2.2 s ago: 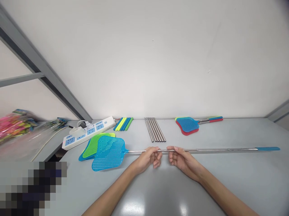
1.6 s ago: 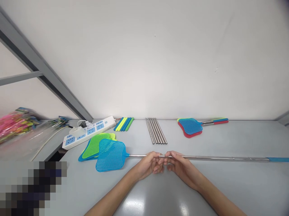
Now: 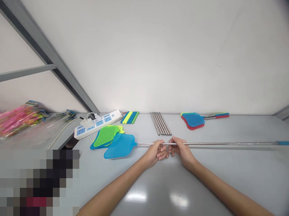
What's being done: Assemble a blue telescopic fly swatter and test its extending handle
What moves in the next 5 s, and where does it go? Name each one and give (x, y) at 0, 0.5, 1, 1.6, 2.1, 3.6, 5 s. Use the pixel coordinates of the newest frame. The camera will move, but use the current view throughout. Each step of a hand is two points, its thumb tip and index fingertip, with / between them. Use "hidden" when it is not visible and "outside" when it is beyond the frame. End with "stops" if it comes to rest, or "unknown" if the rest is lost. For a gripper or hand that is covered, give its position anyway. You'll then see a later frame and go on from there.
blue telescopic fly swatter: (194, 144) (191, 143) (188, 143) (185, 141) (189, 143) (187, 145) (195, 144)
left hand: (164, 140)/(161, 151) (162, 138)/(161, 150) (160, 136)/(160, 150) (155, 139)/(156, 149) (157, 138)/(161, 152) (161, 142)/(162, 157) (152, 137)/(153, 147)
right hand: (173, 137)/(170, 146) (169, 136)/(170, 150) (170, 136)/(170, 150) (171, 135)/(172, 150) (169, 139)/(168, 154) (168, 141)/(170, 158) (173, 135)/(176, 149)

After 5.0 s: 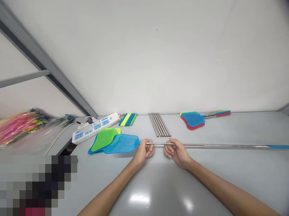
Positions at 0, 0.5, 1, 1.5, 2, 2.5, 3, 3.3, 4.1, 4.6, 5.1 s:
blue telescopic fly swatter: (194, 145) (192, 144) (195, 146) (195, 145) (195, 150) (196, 154) (196, 154) (197, 154) (192, 147) (194, 150) (193, 152)
left hand: (149, 139)/(151, 150) (154, 144)/(155, 154) (156, 145)/(157, 156) (156, 143)/(158, 155) (140, 138)/(148, 147) (147, 140)/(152, 154) (151, 144)/(153, 159) (153, 145)/(156, 162) (141, 142)/(151, 153) (150, 143)/(156, 158) (152, 144)/(158, 161)
right hand: (171, 137)/(175, 152) (169, 139)/(173, 154) (167, 141)/(171, 158) (167, 141)/(170, 156) (163, 142)/(170, 153) (165, 143)/(169, 161) (164, 144)/(167, 166) (163, 145)/(166, 167) (169, 139)/(174, 152) (170, 141)/(174, 156) (168, 142)/(173, 158)

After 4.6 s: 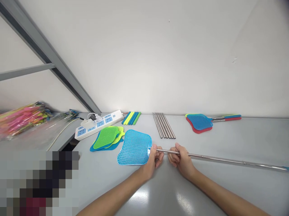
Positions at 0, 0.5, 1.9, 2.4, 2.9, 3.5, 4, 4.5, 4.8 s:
blue telescopic fly swatter: (202, 156) (202, 158) (203, 148) (200, 146) (201, 148) (202, 151) (200, 151) (204, 149) (203, 147)
left hand: (154, 144)/(160, 161) (156, 146)/(162, 164) (148, 141)/(152, 152) (151, 138)/(152, 151) (153, 140)/(156, 154) (152, 139)/(155, 153) (150, 140)/(154, 154) (147, 134)/(154, 147) (165, 149)/(166, 164)
right hand: (175, 143)/(179, 160) (173, 145)/(178, 162) (182, 138)/(185, 151) (192, 137)/(192, 150) (191, 138)/(192, 151) (187, 141)/(190, 153) (180, 140)/(181, 155) (179, 137)/(181, 151) (177, 138)/(180, 151)

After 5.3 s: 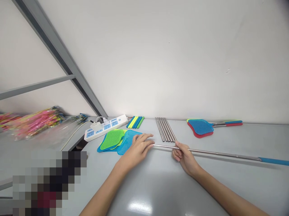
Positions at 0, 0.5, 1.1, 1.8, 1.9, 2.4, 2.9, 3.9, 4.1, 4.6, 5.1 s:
blue telescopic fly swatter: (203, 152) (200, 146) (193, 144) (199, 146) (200, 145) (201, 147) (202, 149) stops
left hand: (151, 145)/(156, 145) (155, 149)/(153, 155) (160, 155)/(156, 163) (163, 159)/(161, 167) (163, 159)/(161, 167) (163, 159)/(160, 167) (163, 161)/(161, 168) (160, 155)/(161, 161) (160, 154)/(160, 160) (158, 152)/(159, 159) (159, 152)/(158, 159)
right hand: (178, 141)/(183, 155) (185, 137)/(189, 150) (192, 135)/(195, 146) (191, 139)/(195, 150) (191, 139)/(195, 150) (191, 141)/(195, 152) (190, 143)/(194, 154) (189, 142)/(193, 154) stops

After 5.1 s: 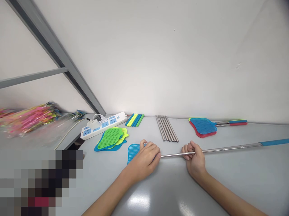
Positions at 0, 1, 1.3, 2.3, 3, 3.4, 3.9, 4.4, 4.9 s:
blue telescopic fly swatter: (208, 151) (206, 149) (209, 150) (205, 159) (204, 160) (205, 161) (204, 159) (205, 163) (207, 162)
left hand: (159, 154)/(158, 160) (160, 155)/(159, 161) (161, 156)/(161, 162) (153, 166)/(161, 168) (155, 169)/(165, 168) (157, 168)/(166, 169) (160, 154)/(166, 149) (147, 138)/(144, 129) (155, 146)/(156, 144)
right hand: (191, 141)/(194, 154) (192, 140)/(194, 153) (191, 141)/(193, 154) (182, 148)/(186, 165) (178, 149)/(181, 167) (176, 150)/(177, 169) (177, 149)/(181, 166) (183, 147)/(185, 164) (184, 148)/(187, 163)

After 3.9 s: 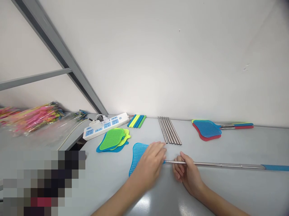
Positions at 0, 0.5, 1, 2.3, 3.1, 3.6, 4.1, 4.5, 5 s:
blue telescopic fly swatter: (210, 164) (211, 169) (213, 167) (221, 167) (223, 167) (217, 167) (218, 167) (215, 162) (192, 143)
left hand: (163, 158)/(170, 152) (150, 140)/(146, 131) (158, 149)/(160, 147) (167, 155)/(166, 156) (169, 156)/(168, 155) (166, 154)/(166, 154) (165, 152)/(165, 151) (155, 144)/(156, 143) (141, 135)/(142, 134)
right hand: (181, 152)/(185, 170) (187, 151)/(190, 168) (188, 151)/(191, 168) (189, 151)/(191, 168) (188, 151)/(191, 168) (183, 150)/(189, 167) (182, 151)/(189, 167) (184, 148)/(192, 162) (198, 137)/(203, 150)

